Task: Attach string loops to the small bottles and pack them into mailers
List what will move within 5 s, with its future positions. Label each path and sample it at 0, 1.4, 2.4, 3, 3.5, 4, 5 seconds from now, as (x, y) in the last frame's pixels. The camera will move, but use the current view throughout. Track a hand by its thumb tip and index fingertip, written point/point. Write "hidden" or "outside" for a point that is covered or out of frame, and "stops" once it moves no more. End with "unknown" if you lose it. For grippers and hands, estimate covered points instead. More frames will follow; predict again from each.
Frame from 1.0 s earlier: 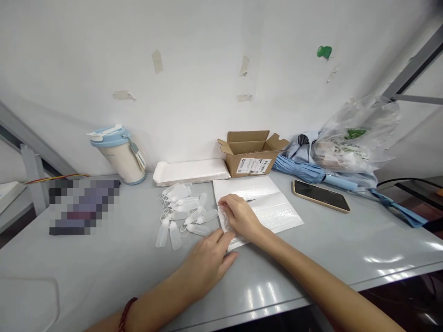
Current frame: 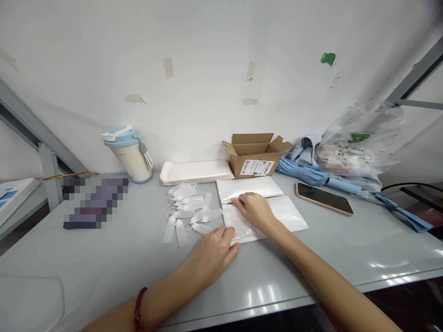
white bubble mailer: (197, 170) (197, 170) (196, 169) (191, 169) (214, 182) (211, 187) (249, 207)
left hand: (234, 244)/(233, 241) (235, 236)/(236, 245) (191, 175)/(193, 179) (183, 172)/(187, 173) (209, 213)/(219, 202) (175, 184)/(172, 175) (198, 196)/(195, 206)
right hand: (234, 198)/(241, 208) (234, 197)/(236, 204) (235, 197)/(238, 204) (237, 193)/(236, 191) (242, 198)/(228, 186) (243, 198)/(225, 186) (230, 214)/(225, 192)

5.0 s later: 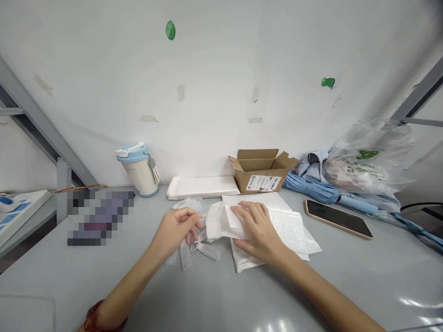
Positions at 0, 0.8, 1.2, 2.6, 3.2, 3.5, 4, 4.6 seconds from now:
small translucent bottle: (192, 205) (190, 207) (206, 213) hidden hidden hidden hidden hidden
small translucent bottle: hidden hidden hidden (185, 205) (185, 205) (182, 202) (198, 221) (215, 227)
left hand: (204, 213)/(200, 224) (181, 207)/(181, 211) (194, 212)/(195, 217) (171, 212)/(174, 209) (174, 214)/(178, 216) (169, 208)/(172, 210) (191, 215)/(197, 220) (205, 225)/(213, 231)
right hand: (237, 233)/(231, 210) (242, 225)/(237, 207) (241, 227)/(235, 208) (239, 228)/(233, 211) (239, 228)/(233, 211) (240, 229)/(233, 211) (240, 229)/(233, 211) (238, 233)/(230, 216)

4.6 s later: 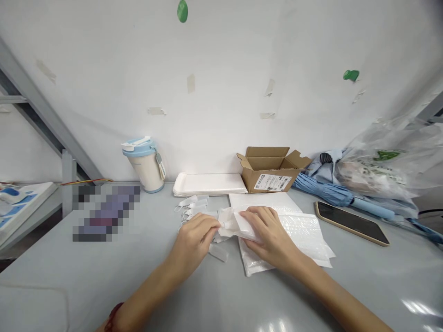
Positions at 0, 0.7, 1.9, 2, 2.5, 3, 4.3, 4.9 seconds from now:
white bubble mailer: (273, 232) (274, 238) (243, 231) (245, 227) (252, 217) (254, 213) (253, 227) (253, 224)
small translucent bottle: hidden hidden (189, 202) (189, 202) (189, 202) (198, 198) hidden hidden
left hand: (214, 225)/(222, 231) (223, 234)/(228, 239) (221, 230)/(219, 226) (211, 217)/(209, 222) (179, 209)/(176, 212) (183, 199)/(182, 203) (213, 237)/(213, 255) (216, 236)/(216, 248)
right hand: (247, 234)/(240, 216) (249, 245)/(236, 220) (257, 233)/(243, 210) (260, 228)/(246, 207) (263, 225)/(250, 203) (265, 224)/(252, 202) (264, 229)/(247, 207) (261, 230)/(246, 208)

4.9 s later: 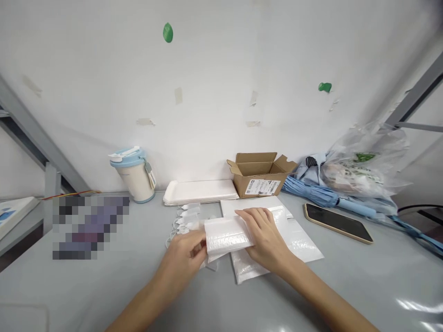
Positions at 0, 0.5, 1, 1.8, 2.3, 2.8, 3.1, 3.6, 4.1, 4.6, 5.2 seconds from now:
white bubble mailer: (242, 231) (244, 228) (244, 245) (261, 243) (265, 228) (295, 219) (320, 229) (316, 240) (278, 215) (266, 210) (266, 210)
left hand: (206, 245)/(205, 258) (198, 223)/(194, 211) (216, 248)/(215, 233) (202, 219)/(209, 225) (210, 250)/(225, 241) (215, 232)/(216, 232) (242, 233)/(239, 232) (250, 225)/(243, 228) (229, 208)/(227, 199) (198, 196)/(199, 197) (183, 195)/(187, 194)
right hand: (251, 235)/(235, 214) (251, 229)/(240, 209) (249, 238)/(230, 224) (241, 238)/(226, 226) (239, 243)/(226, 235) (265, 217)/(249, 219) (271, 204)/(262, 208) (263, 203)/(255, 202) (246, 217)/(245, 202) stops

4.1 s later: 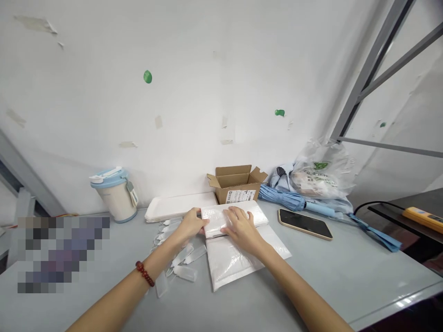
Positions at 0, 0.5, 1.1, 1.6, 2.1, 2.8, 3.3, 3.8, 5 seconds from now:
white bubble mailer: (234, 219) (221, 215) stops
white bubble mailer: (181, 206) (183, 204) (177, 204) (195, 217) (210, 222) (220, 242) (223, 240) (236, 227) (234, 228)
small translucent bottle: (186, 273) (186, 273) (186, 273) (186, 273) (186, 273) (186, 273) (186, 273) (186, 273) (181, 255)
left hand: (209, 219)/(208, 210) (180, 210)/(182, 211) (164, 210)/(169, 208) (181, 241)/(194, 227) (186, 242)/(192, 230) (193, 245)/(196, 234) (191, 240)/(189, 250) (189, 284)/(195, 271) (179, 265)/(167, 275)
right hand: (224, 226)/(223, 212) (223, 227)/(221, 214) (223, 227)/(221, 213) (215, 240)/(207, 219) (228, 233)/(211, 219) (212, 263)/(198, 227) (215, 257)/(199, 229) (229, 233)/(220, 212) (224, 230)/(220, 213)

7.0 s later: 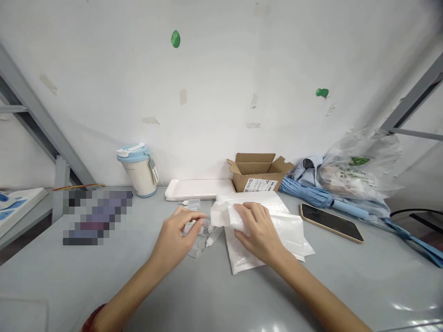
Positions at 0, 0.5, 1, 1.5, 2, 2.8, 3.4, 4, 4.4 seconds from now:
white bubble mailer: (259, 227) (260, 225) (259, 228) (255, 233) (247, 241) (238, 228) (247, 223) (257, 230) (265, 235)
small translucent bottle: (215, 235) (216, 236) (209, 214) (218, 221) hidden hidden hidden hidden hidden
left hand: (203, 221)/(208, 221) (204, 244)/(205, 254) (195, 213)/(196, 219) (204, 221)/(207, 220) (214, 228)/(213, 228) (209, 219)/(210, 219) (210, 218)/(209, 236) (212, 235)/(225, 230) (234, 251)/(230, 231)
right hand: (242, 227)/(233, 209) (243, 226)/(236, 208) (241, 228)/(234, 210) (239, 235)/(228, 217) (236, 244)/(222, 225) (239, 235)/(221, 223) (234, 233)/(218, 222) (239, 234)/(224, 230) (239, 220)/(236, 226)

